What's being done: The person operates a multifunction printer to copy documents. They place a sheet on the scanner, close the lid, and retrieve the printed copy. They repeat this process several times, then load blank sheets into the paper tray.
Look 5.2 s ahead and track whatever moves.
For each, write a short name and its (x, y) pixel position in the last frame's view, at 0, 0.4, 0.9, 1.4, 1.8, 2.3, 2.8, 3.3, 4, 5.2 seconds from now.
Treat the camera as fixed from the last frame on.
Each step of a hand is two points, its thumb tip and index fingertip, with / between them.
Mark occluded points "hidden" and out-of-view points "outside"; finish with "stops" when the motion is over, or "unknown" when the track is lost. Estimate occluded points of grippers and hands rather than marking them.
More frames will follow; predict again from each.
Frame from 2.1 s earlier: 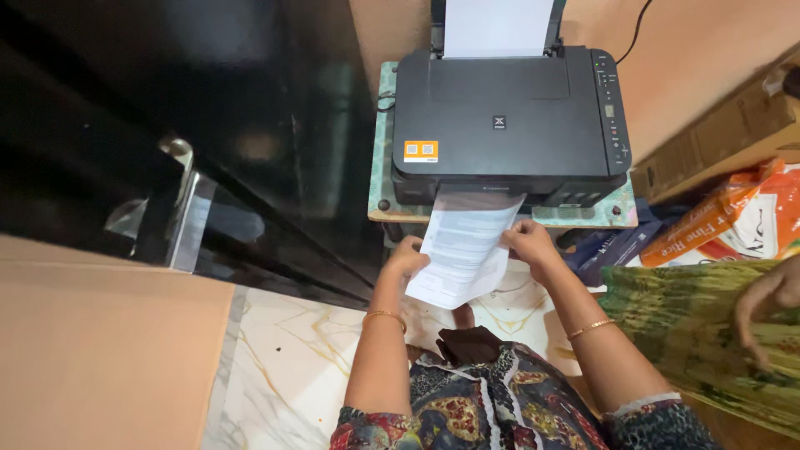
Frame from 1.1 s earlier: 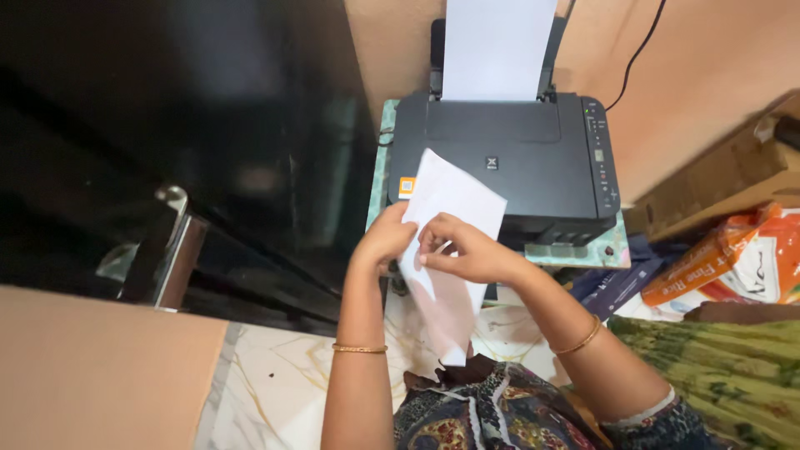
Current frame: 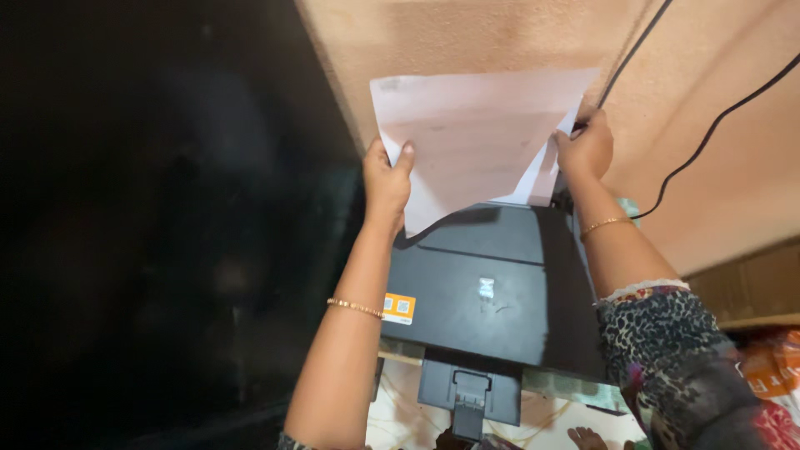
printed paper sheet: (475, 140) (501, 129) (499, 127) (495, 141) (501, 158) (506, 153) (501, 159) stops
left hand: (412, 145)/(409, 135) (449, 112)/(446, 113) (456, 131)/(438, 122) (436, 132)/(432, 126) (448, 158)/(444, 152) (453, 164)/(445, 138) (476, 247)/(454, 218) (463, 363)/(459, 332) (460, 399)/(452, 346) (510, 307)/(503, 274)
right hand: (557, 133)/(577, 125) (573, 124)/(573, 119) (554, 146)/(559, 144) (545, 178)/(550, 175) (550, 174)/(559, 173) (553, 173)/(569, 162) (525, 254)/(555, 229) (537, 358)/(557, 345) (514, 411)/(538, 370) (561, 285)/(610, 260)

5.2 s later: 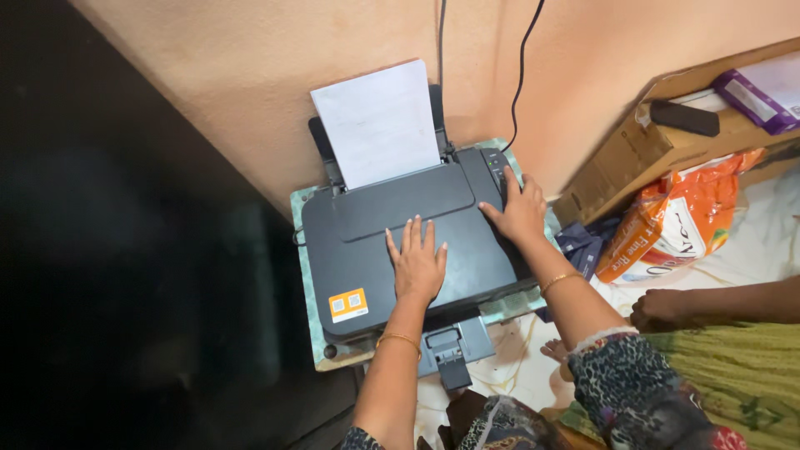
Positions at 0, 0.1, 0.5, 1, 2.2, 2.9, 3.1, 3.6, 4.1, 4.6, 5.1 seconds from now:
grey printer output tray: (448, 349) (448, 349) (448, 349) (448, 349) (448, 349) (448, 349) (448, 349) (448, 349) (448, 349) (459, 329) (455, 320)
left hand: (445, 245)/(428, 221) (444, 245)/(426, 220) (440, 247)/(419, 220) (440, 247)/(422, 222) (442, 246)/(424, 222) (443, 247)/(424, 223) (442, 247)/(423, 223) (441, 245)/(424, 221) (435, 287)/(417, 264) (411, 359)/(419, 353) (421, 342)/(421, 335)
right hand: (481, 207)/(509, 167) (480, 203)/(511, 160) (478, 204)/(510, 152) (479, 203)/(509, 152) (481, 203)/(501, 159) (481, 204)/(509, 151) (482, 204)/(513, 153) (482, 201)/(515, 157) (497, 291)/(505, 276) (508, 339)/(504, 333) (494, 328)/(492, 315)

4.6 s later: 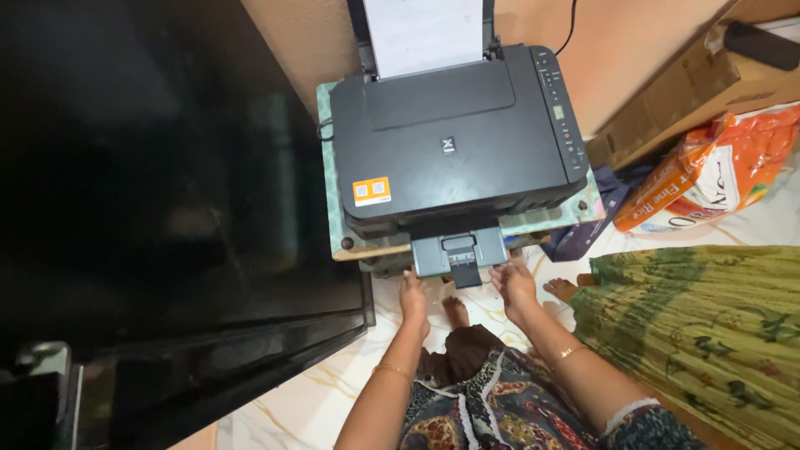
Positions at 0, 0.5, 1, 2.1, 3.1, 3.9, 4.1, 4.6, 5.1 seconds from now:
grey printer output tray: (459, 252) (456, 243) (455, 241) (453, 234) (452, 244) (455, 248) (456, 249) (458, 246) (454, 235)
left hand: (408, 273)/(416, 271) (420, 261)/(420, 254) (421, 246)/(408, 238) (434, 249)/(430, 239) (422, 257)/(420, 256) (428, 269)/(423, 269) (429, 270)/(423, 269) (416, 264)/(427, 262) (401, 241)/(418, 245)
right hand: (505, 268)/(502, 263) (494, 256)/(494, 244) (487, 242)/(505, 223) (464, 231)/(464, 233) (471, 263)/(472, 262) (473, 254)/(475, 245) (458, 280)/(454, 252) (491, 254)/(491, 251) (487, 241)/(487, 232)

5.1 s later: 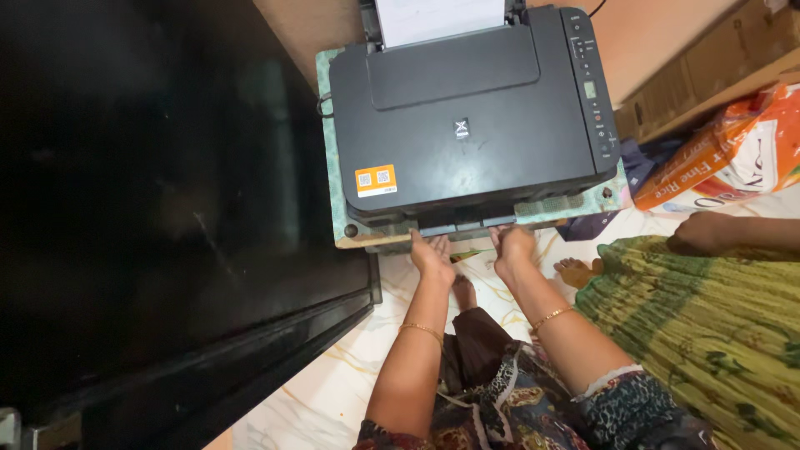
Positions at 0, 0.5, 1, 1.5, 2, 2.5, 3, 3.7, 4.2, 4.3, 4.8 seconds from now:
printed paper sheet: (441, 19) (441, 19) (441, 19) (441, 19) (441, 19) outside outside outside outside outside outside
left hand: (412, 230)/(429, 233) (411, 222)/(422, 219) (417, 223)/(436, 226) (428, 117)/(433, 118) (392, 14)/(359, 12) (386, 12)/(354, 7) (381, 12)/(372, 11) (388, 7)/outside outside outside outside
right hand: (502, 231)/(503, 222) (508, 219)/(512, 207) (504, 210)/(507, 206) (525, 135)/(540, 123) outside outside outside outside outside outside outside

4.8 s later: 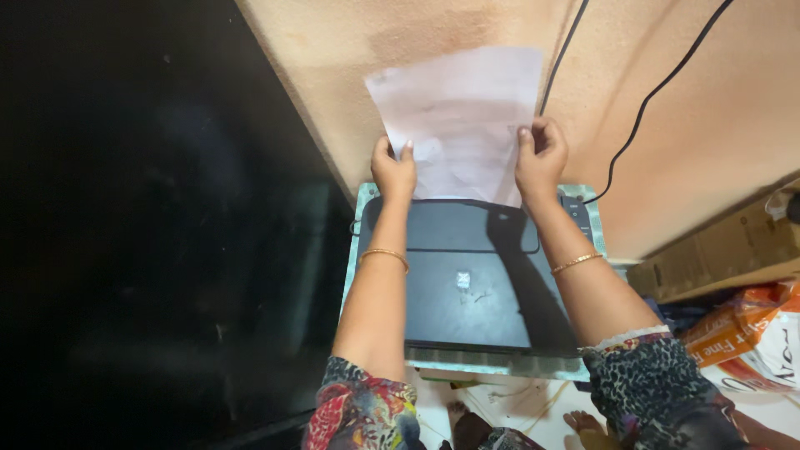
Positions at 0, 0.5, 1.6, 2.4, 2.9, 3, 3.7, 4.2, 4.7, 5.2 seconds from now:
printed paper sheet: (462, 130) (425, 176) (451, 291) (451, 291) (451, 291) (451, 291) (451, 291) hidden hidden hidden
blank white sheet: hidden hidden (493, 160) (496, 157) (520, 135) (516, 135) (450, 213) (442, 260) (446, 280) (446, 280)
left hand: (410, 143)/(400, 142) (375, 174)/(363, 167) (432, 189)/(413, 175) (441, 177)/(421, 162) (463, 147)/(426, 122) (461, 138)/(424, 117) (398, 202)/(389, 198) (399, 247)/(386, 240) (407, 212)/(391, 203) (444, 175)/(421, 161)
right hand: (523, 130)/(525, 130) (484, 159)/(493, 146) (533, 184)/(550, 182) (541, 164)/(550, 171) (575, 125)/(583, 132) (575, 122)/(584, 129) (495, 186)/(508, 167) (487, 233)/(495, 216) (511, 197)/(522, 190) (527, 169)/(545, 162)

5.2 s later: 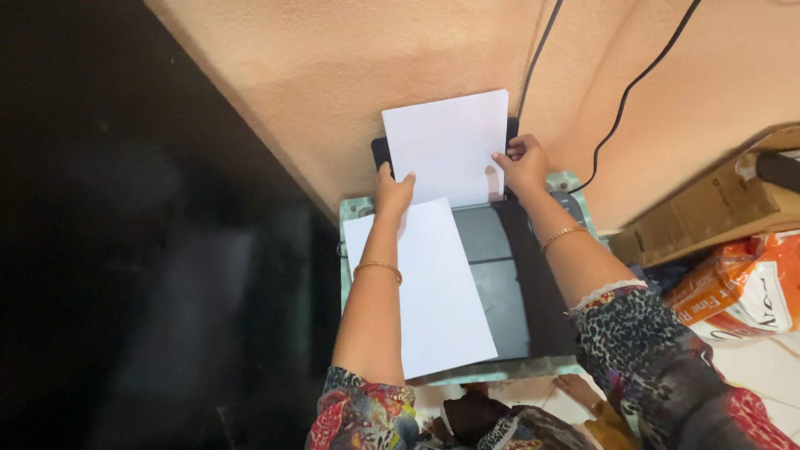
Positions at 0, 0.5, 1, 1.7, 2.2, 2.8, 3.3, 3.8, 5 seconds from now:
blank white sheet: (449, 149) (455, 150) (446, 135) (405, 144) (415, 247) (418, 270) (424, 282) stops
blank white sheet: hidden hidden hidden hidden (444, 133) (444, 133) (447, 145) (446, 144) (413, 133)
left hand: (412, 175)/(387, 163) (413, 175)/(391, 162) (415, 154)/(376, 141) (364, 164)/(353, 155) (376, 254)/(367, 251) (363, 259)/(356, 258) (408, 177)/(396, 162) (412, 169)/(395, 154) (360, 150)/(353, 149)
right hand: (494, 156)/(511, 147) (503, 151)/(513, 155) (507, 115)/(515, 116) (475, 91)/(485, 87) (451, 200)/(462, 184) (457, 211)/(472, 202) (496, 157)/(515, 142) (490, 147)/(504, 143) (467, 93)/(478, 84)

